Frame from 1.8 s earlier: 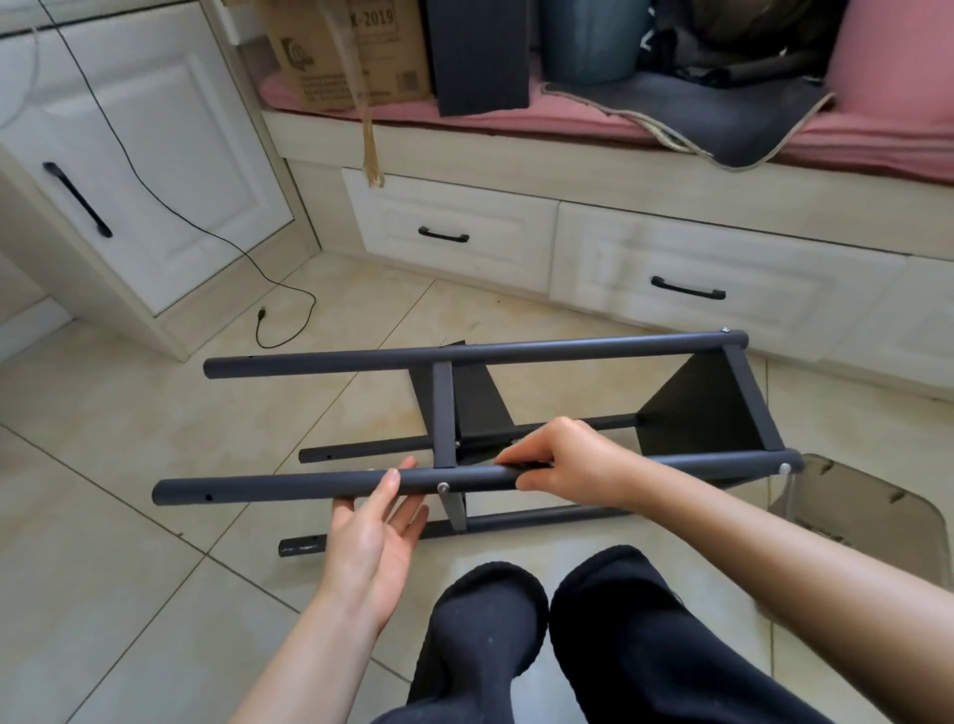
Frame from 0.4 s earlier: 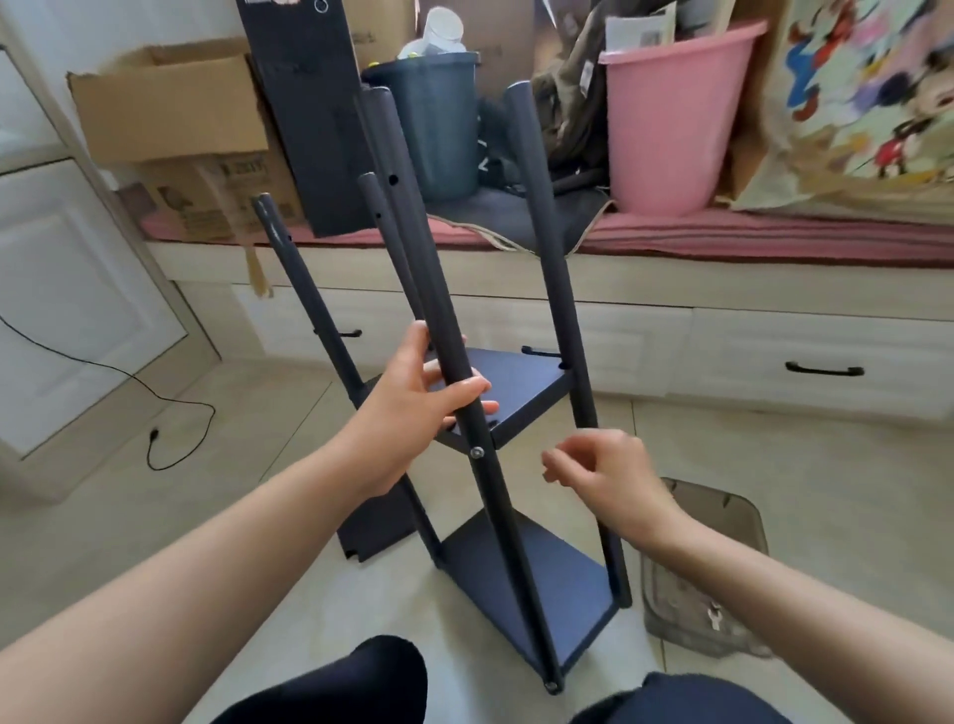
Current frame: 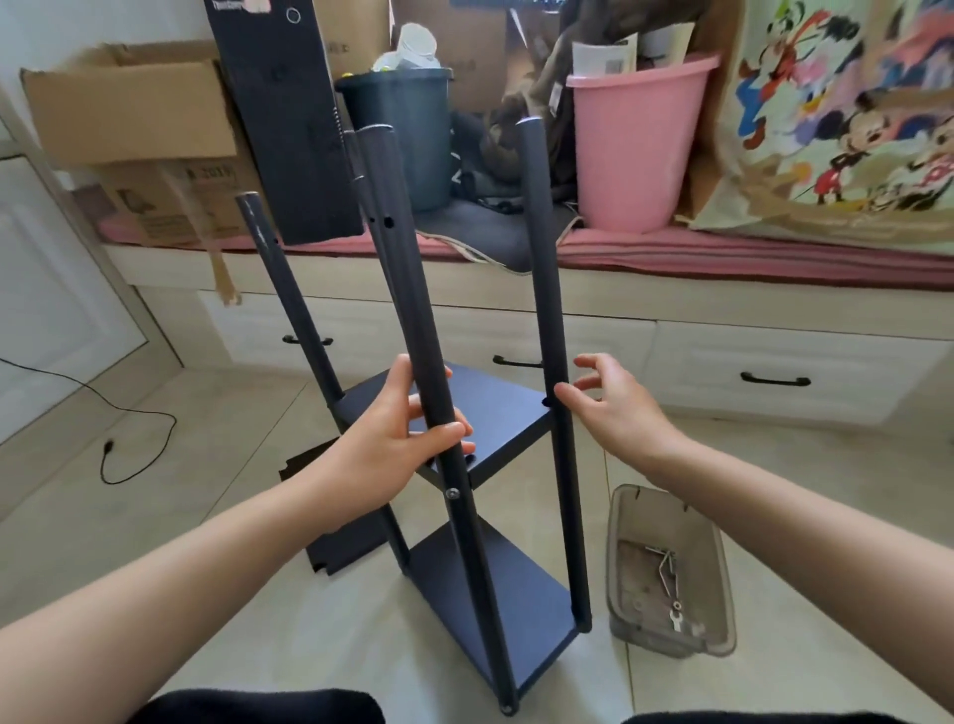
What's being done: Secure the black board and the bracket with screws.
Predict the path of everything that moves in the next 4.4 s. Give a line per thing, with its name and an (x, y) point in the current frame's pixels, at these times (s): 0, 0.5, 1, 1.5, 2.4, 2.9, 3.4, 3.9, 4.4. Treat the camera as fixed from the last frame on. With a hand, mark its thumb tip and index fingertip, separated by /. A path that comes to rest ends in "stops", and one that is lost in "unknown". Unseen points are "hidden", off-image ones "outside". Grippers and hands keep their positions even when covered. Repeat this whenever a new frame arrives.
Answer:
black metal shelf rack: (484, 413) (524, 431) (496, 413) (482, 425) (465, 422) (489, 406) (484, 408) stops
left hand: (461, 420)/(449, 380) (516, 453)/(523, 403) (440, 414)/(442, 368) (395, 446)/(390, 396) (453, 526)/(478, 464) (491, 504)/(519, 442) (510, 513)/(516, 440) (550, 497)/(510, 445) (541, 492)/(505, 456)
right hand: (557, 379)/(569, 355) (589, 376)/(590, 375) (577, 405)/(589, 397) (555, 408)/(559, 387) (511, 442)/(506, 401) (554, 427)/(549, 387) (540, 415)/(537, 379) (537, 412)/(547, 388) (633, 553)/(636, 551)

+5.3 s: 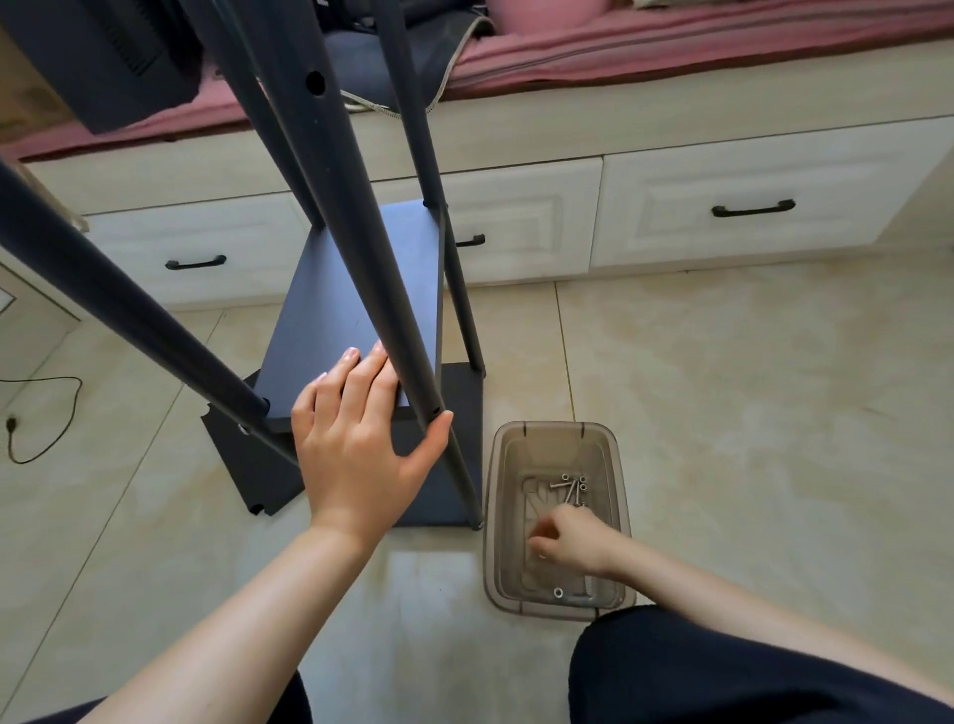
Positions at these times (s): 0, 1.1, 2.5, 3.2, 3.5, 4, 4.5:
black metal shelf rack: (346, 309) (342, 309) (325, 299) (321, 304) (318, 303) stops
silver screw: hidden hidden (465, 419) (451, 429) (456, 419) (443, 418) (440, 407)
left hand: (435, 402)/(392, 376) (435, 404)/(394, 371) (414, 409)/(406, 335) (386, 421)/(400, 332) (380, 418)/(400, 332) (388, 430)/(390, 335) (386, 445)/(373, 457)
right hand: (532, 539)/(536, 552) (539, 527)/(547, 526) (475, 444)/(480, 420) (452, 454)/(462, 455) (462, 434)/(468, 443) (439, 420)/(443, 434) (439, 414)/(447, 432)

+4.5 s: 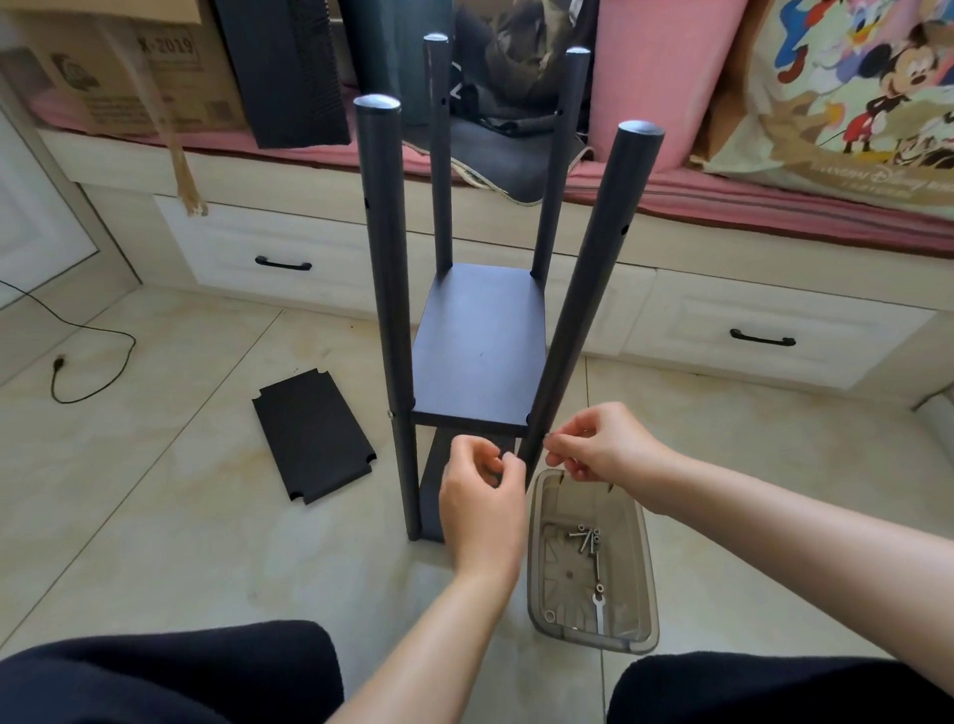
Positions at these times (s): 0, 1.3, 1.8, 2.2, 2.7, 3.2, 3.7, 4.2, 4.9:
left hand: (507, 454)/(501, 460) (523, 417)/(533, 419) (525, 418)/(533, 418) (524, 418)/(534, 420) (523, 416)/(534, 420) (522, 415)/(530, 417) stops
right hand: (547, 439)/(551, 454) (549, 449)/(556, 446) (552, 448)/(559, 442) (552, 447)/(559, 443) (548, 445)/(559, 423) (547, 448)/(555, 440) (551, 447)/(558, 448) (547, 449)/(554, 449) (533, 444)/(524, 402)

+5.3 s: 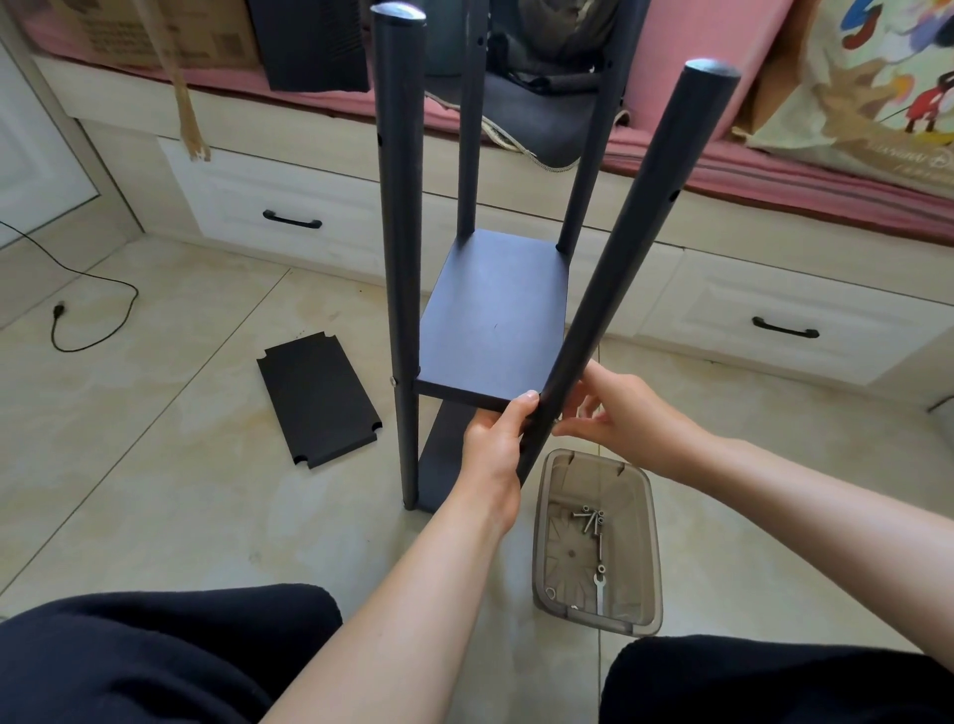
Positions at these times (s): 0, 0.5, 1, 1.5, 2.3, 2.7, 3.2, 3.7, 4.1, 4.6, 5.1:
translucent gray plastic bin: (596, 542) (596, 542) (596, 542) (596, 542) (596, 542) (596, 542) (596, 542) (585, 542) (613, 539) (660, 537) (593, 526)
left hand: (535, 395)/(542, 393) (533, 395)/(535, 393) (518, 401)/(500, 424) (549, 428)/(517, 367) (545, 418)/(513, 376) (544, 415)/(512, 378) (550, 411)/(512, 391) (551, 411)/(514, 394) (549, 410)/(516, 397) (543, 413)/(512, 400) (544, 417)/(512, 409)
right hand: (547, 426)/(542, 379) (544, 418)/(542, 384) (547, 419)/(547, 403) (568, 405)/(552, 387) (563, 407)/(554, 385) (635, 497)/(627, 490) (581, 573)/(572, 575) (578, 591)/(567, 582) (619, 548)/(607, 544) (590, 513)/(594, 521) (591, 456)/(585, 459)

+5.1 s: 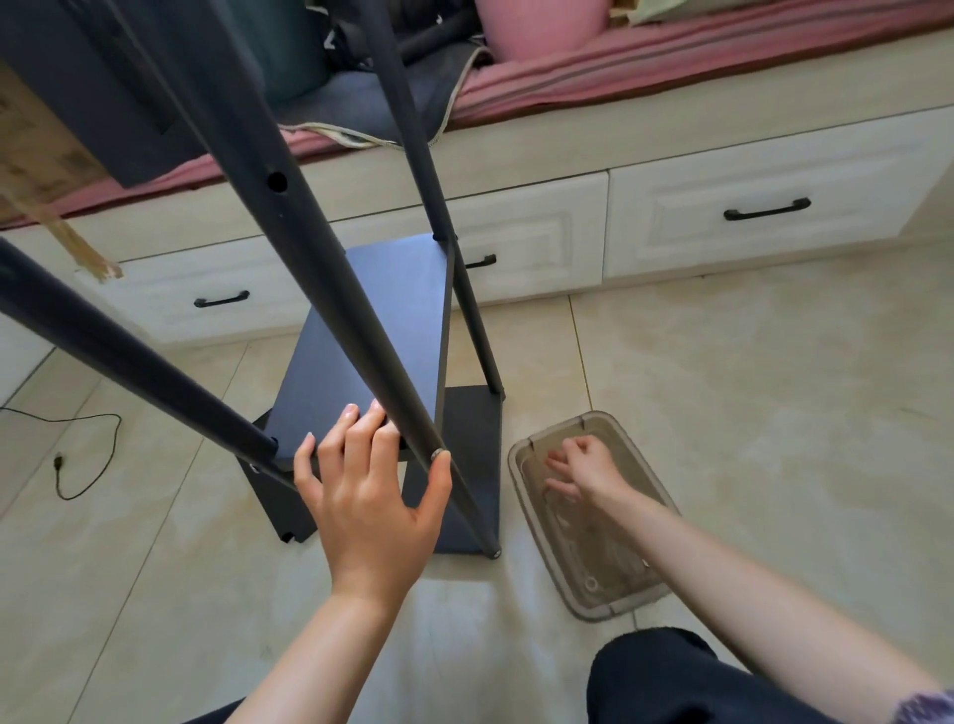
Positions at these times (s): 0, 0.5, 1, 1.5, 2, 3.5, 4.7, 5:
black metal shelf rack: (346, 366) (335, 353) (304, 325) (187, 422) (174, 482) (198, 505) (211, 508) (215, 507)
silver screw: (440, 452) (440, 449) hidden hidden hidden hidden (233, 620) (238, 620)
translucent gray plastic bin: (589, 519) (590, 478) (590, 478) (590, 478) (590, 478) (590, 478) (590, 478) hidden
left hand: (433, 448)/(405, 446) (436, 446)/(404, 412) (371, 422)/(354, 412) (195, 501)/(187, 454) (189, 564)/(204, 557) (226, 607)/(243, 547) (241, 617)/(236, 539) (246, 619)/(244, 542)
right hand: (567, 442)/(563, 446) (469, 448)/(467, 463) (441, 430)/(438, 447) (342, 470)/(341, 488) (301, 488)/(305, 503) (315, 519)/(320, 535) (269, 572)/(265, 570) (271, 563)/(263, 569)

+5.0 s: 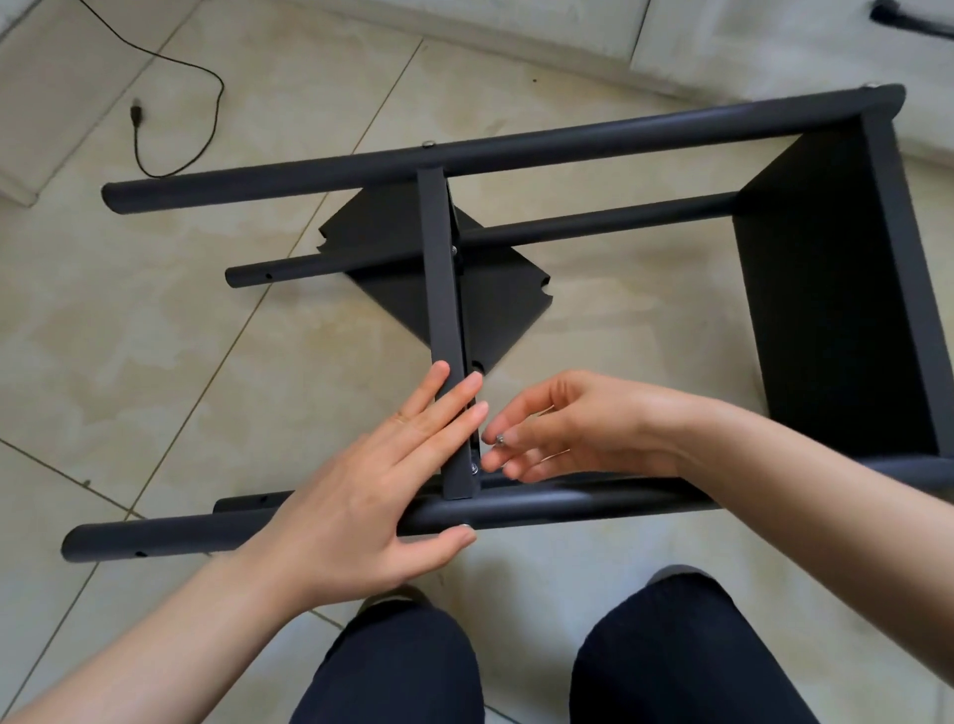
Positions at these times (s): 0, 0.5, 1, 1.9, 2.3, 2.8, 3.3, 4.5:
left hand: (473, 525)/(481, 400) (475, 525)/(484, 422) (474, 524)/(483, 427) (473, 525)/(483, 432) stops
right hand: (505, 443)/(489, 446) (469, 463)/(468, 462) (464, 476)/(460, 479) (468, 483)/(474, 489) (472, 482)/(467, 483) (470, 482)/(482, 486) stops

